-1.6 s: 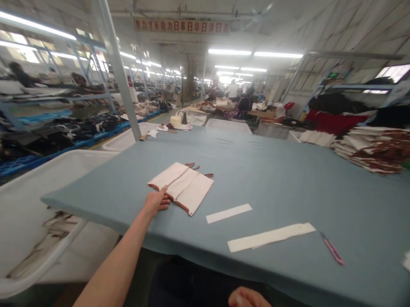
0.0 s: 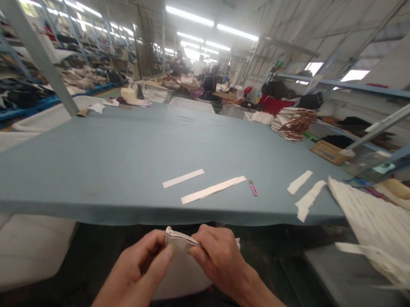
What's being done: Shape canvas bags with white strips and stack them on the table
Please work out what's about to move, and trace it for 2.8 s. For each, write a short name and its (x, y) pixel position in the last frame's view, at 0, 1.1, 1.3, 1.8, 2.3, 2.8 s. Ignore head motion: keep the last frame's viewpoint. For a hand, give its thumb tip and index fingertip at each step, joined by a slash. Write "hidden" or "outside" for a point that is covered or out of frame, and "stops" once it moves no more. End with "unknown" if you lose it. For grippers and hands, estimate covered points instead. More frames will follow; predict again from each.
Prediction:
cream canvas bag with brown lining: (183, 266) (177, 269) (173, 272) (171, 281) (156, 265) (153, 262)
left hand: (180, 247)/(175, 261) (176, 233)/(161, 260) (176, 235)/(161, 259) (167, 239)/(163, 263) (164, 234)/(159, 253) (154, 238)/(154, 262)
right hand: (190, 245)/(191, 254) (175, 235)/(182, 239) (173, 236)/(182, 241) (170, 245)/(174, 253) (164, 254)/(171, 253) (165, 255)/(171, 254)

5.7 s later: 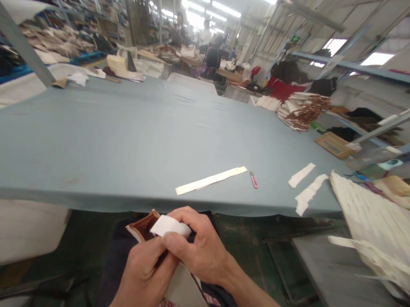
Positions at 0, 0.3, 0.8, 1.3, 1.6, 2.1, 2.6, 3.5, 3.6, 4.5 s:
cream canvas bag with brown lining: (176, 273) (170, 278) (136, 279) (141, 275) (144, 252) (132, 252) (136, 249) (139, 253) (141, 253) (148, 264)
short white strip: (170, 226) (161, 228) (161, 250) (168, 236) (170, 246) (166, 239) (160, 232) (165, 238) (165, 239) (160, 251)
right hand: (164, 235)/(166, 235) (155, 229)/(158, 242) (158, 242)/(161, 260) (163, 233)/(169, 251) (158, 245)/(169, 261) (152, 233)/(162, 250) (145, 228)/(156, 239) (146, 231)/(152, 244) (146, 232)/(154, 244) (138, 245)/(150, 230)

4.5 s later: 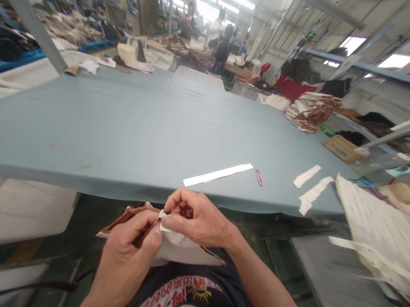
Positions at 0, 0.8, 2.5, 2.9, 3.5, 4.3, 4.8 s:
cream canvas bag with brown lining: (164, 243) (168, 245) (173, 247) (187, 248) (181, 256) (180, 253) (179, 257)
short white strip: (174, 234) (172, 230) (187, 245) (195, 238) (190, 246) (187, 250) (186, 253)
left hand: (159, 222)/(166, 238) (160, 222)/(164, 243) (173, 231)/(172, 256) (178, 222)/(172, 244) (174, 215)/(170, 234) (167, 222)/(179, 227) (161, 230)/(179, 226)
right hand: (155, 225)/(164, 214) (154, 234)/(169, 222) (174, 220)/(178, 223) (155, 248)/(173, 218) (173, 228)/(191, 217) (177, 225)/(187, 226) (172, 225)/(189, 225)

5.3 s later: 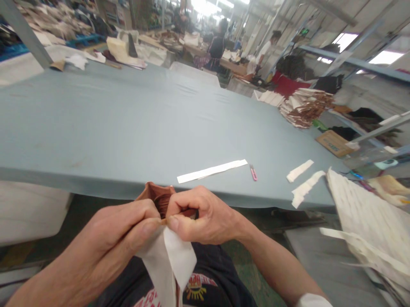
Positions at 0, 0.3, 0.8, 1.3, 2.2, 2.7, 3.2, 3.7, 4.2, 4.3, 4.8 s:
cream canvas bag with brown lining: (161, 254) (159, 255) (162, 258) (164, 256) (161, 264) (159, 263) (156, 262) (153, 209) (157, 238) (160, 238) (157, 234)
short white strip: (180, 254) (175, 262) (175, 249) (177, 255) (170, 254) (165, 226) (165, 238) (166, 242) (178, 255) (179, 252) (179, 256)
left hand: (155, 217)/(142, 244) (150, 225)/(132, 251) (159, 206)/(147, 237) (172, 212)/(155, 244) (168, 217)/(146, 245) unknown
right hand: (169, 229)/(180, 232) (156, 245)/(174, 238) (162, 225)/(178, 224) (165, 228)/(179, 225) (153, 226)/(176, 223) (151, 242)/(178, 239) (159, 244)/(185, 261) (165, 253)/(186, 276) (193, 229)/(191, 233) (178, 229)/(182, 221) (156, 233)/(175, 226)

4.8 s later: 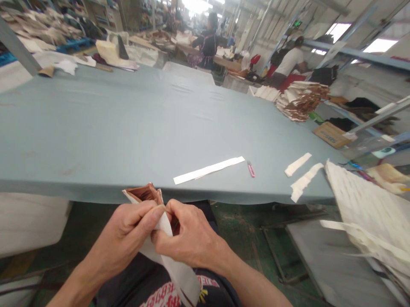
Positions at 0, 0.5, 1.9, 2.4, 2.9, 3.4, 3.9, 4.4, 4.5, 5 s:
cream canvas bag with brown lining: (151, 239) (152, 248) (187, 231) (195, 217) (202, 193) (194, 221) (185, 232) (174, 241) stops
short white strip: (174, 260) (166, 271) hidden (218, 275) (141, 179) hidden hidden hidden hidden hidden
right hand: (151, 237)/(170, 229) (142, 245)/(155, 233) (161, 194)/(160, 212) (200, 167)/(195, 180) (224, 171)/(222, 187) (210, 180)/(209, 197) (196, 186)/(193, 188) (158, 231)/(156, 185) (158, 225)/(157, 193) (162, 227)/(179, 211)

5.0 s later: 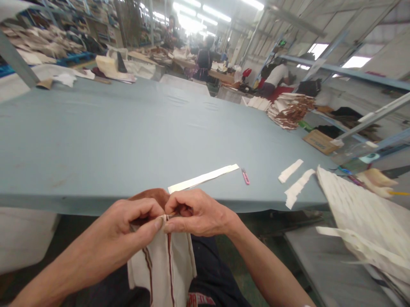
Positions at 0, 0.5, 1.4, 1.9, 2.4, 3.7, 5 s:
cream canvas bag with brown lining: (161, 256) (166, 259) (163, 264) (164, 268) (163, 270) (168, 274) (162, 275)
left hand: (161, 217)/(148, 237) (166, 219)/(151, 240) (161, 220)/(151, 238) (158, 225)/(154, 241) (155, 228)/(147, 246) (161, 228)/(150, 245) (151, 226)/(144, 242)
right hand: (152, 240)/(171, 223) (157, 236)/(174, 226) (167, 221)/(174, 221) (161, 228)/(172, 227) (168, 225)/(172, 228) (164, 226)/(169, 229) (158, 223)/(160, 226)

